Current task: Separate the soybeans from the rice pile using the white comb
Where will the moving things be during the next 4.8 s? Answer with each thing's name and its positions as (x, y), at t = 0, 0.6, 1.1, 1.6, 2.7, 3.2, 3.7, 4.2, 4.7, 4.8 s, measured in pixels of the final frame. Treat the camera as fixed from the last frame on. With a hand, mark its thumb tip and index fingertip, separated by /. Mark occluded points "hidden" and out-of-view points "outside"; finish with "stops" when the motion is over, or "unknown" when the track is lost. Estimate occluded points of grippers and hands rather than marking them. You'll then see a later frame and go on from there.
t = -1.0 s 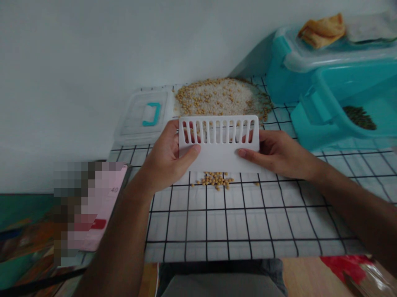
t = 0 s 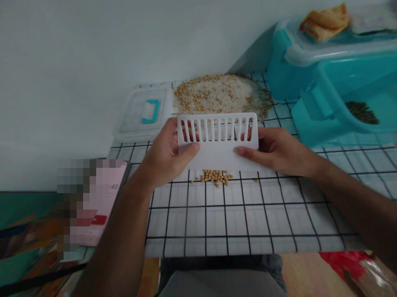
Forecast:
white slotted comb: (218, 142) (218, 145) (217, 143) (210, 125) (207, 115) (221, 113) (218, 115) (215, 121) (214, 123) (214, 117)
left hand: (202, 147)/(195, 127) (202, 149)/(196, 130) (203, 150)/(197, 129) (197, 135)/(185, 118) (191, 126)/(176, 107) (200, 132)/(191, 110) (197, 131)/(190, 112) (193, 133)/(185, 114) (197, 138)/(185, 115) (195, 134)/(183, 114)

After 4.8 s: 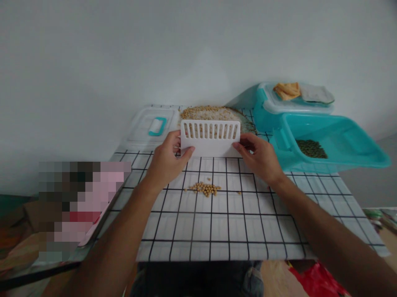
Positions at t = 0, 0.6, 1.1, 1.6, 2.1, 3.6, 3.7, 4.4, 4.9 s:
white slotted comb: (210, 139) (212, 141) (218, 172) (221, 170) (220, 172) (215, 164) (216, 165) stops
left hand: (194, 151)/(187, 134) (193, 149)/(191, 141) (190, 178)/(191, 166) (196, 171)/(198, 161) (196, 173)/(198, 164) (193, 171)/(194, 160) stops
right hand: (236, 146)/(234, 141) (237, 147)/(235, 144) (251, 186)/(248, 175) (249, 187)/(247, 177) (248, 191)/(248, 183) (244, 174)/(242, 167) (244, 174)/(243, 167) (244, 181)/(244, 175) (244, 178)/(243, 173)

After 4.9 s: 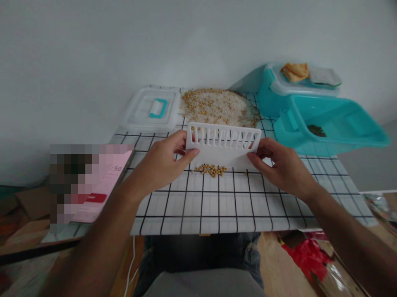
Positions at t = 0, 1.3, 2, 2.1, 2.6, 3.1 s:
white slotted comb: (223, 147) (221, 153) (232, 173) (237, 236) (228, 230) (226, 246)
left hand: (200, 152)/(201, 141) (197, 161)/(199, 148) (187, 193)/(188, 181) (182, 227)/(189, 220) (184, 234)/(194, 232) (175, 241)/(194, 234)
right hand: (250, 157)/(249, 153) (250, 162)/(248, 156) (269, 192)/(265, 184) (275, 226)/(267, 217) (270, 235)/(263, 225) (275, 244)/(261, 231)

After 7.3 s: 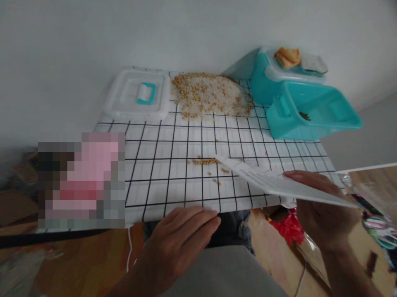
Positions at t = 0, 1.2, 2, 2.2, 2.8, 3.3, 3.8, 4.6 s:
white slotted comb: hidden (298, 198) (290, 178) (288, 176) (253, 141) (251, 139) (251, 140) (246, 119)
left hand: (206, 232)/(220, 221) (213, 216)/(223, 209) (246, 229)/(257, 217) (227, 224)/(240, 216) (204, 212)/(211, 205) (204, 212)/(210, 204) (204, 213)/(210, 205) (209, 222)/(209, 205)

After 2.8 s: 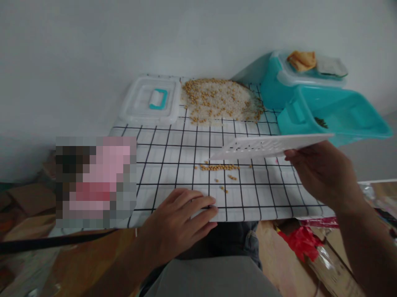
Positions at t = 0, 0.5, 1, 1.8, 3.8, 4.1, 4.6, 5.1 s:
white slotted comb: (264, 148) (261, 146) (261, 146) (256, 125) (203, 128) (218, 125) (219, 133) (225, 102)
left hand: (210, 221)/(217, 213) (211, 221)/(217, 212) (210, 222)/(216, 213) (215, 232)/(216, 214) (189, 130)/(180, 116) (201, 123)/(195, 112) (199, 130)/(198, 122) (211, 101)/(209, 91)
right hand: (287, 155)/(285, 146) (282, 150)/(278, 140) (280, 150)/(276, 140) (271, 136)/(269, 126) (233, 134)/(227, 129) (248, 134)/(241, 130) (245, 139)/(238, 136) (247, 109)/(247, 111)

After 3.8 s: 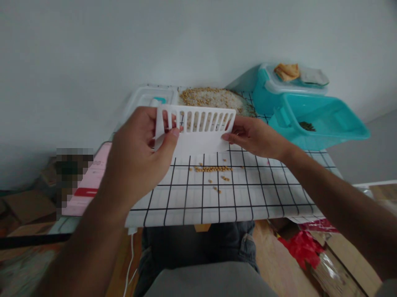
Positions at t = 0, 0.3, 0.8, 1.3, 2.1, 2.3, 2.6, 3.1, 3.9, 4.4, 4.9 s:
white slotted comb: (195, 132) (209, 129) (211, 137) (218, 109) (215, 134) (216, 138) (209, 140) (191, 138) (300, 121) (374, 110) outside
open teal bin with beans: (315, 121) (315, 121) (315, 121) (315, 121) (315, 121) (315, 121) (315, 121) (315, 121) (315, 121) (307, 122) (325, 127)
left hand: (182, 134)/(174, 121) (193, 127)/(188, 118) (193, 134)/(192, 127) (204, 108)/(202, 100) (196, 137)/(194, 129) (199, 140)/(198, 133) (194, 142)/(193, 136) (177, 145)/(173, 137) (309, 94)/(292, 75) (307, 95)/(269, 98) (311, 107)/(286, 107)
right hand: (224, 137)/(219, 133) (238, 137)/(232, 134) (236, 142)/(230, 140) (238, 115)/(239, 117) (243, 135)/(240, 134) (242, 138)/(238, 135) (234, 138)/(231, 135) (215, 130)/(213, 125) unknown

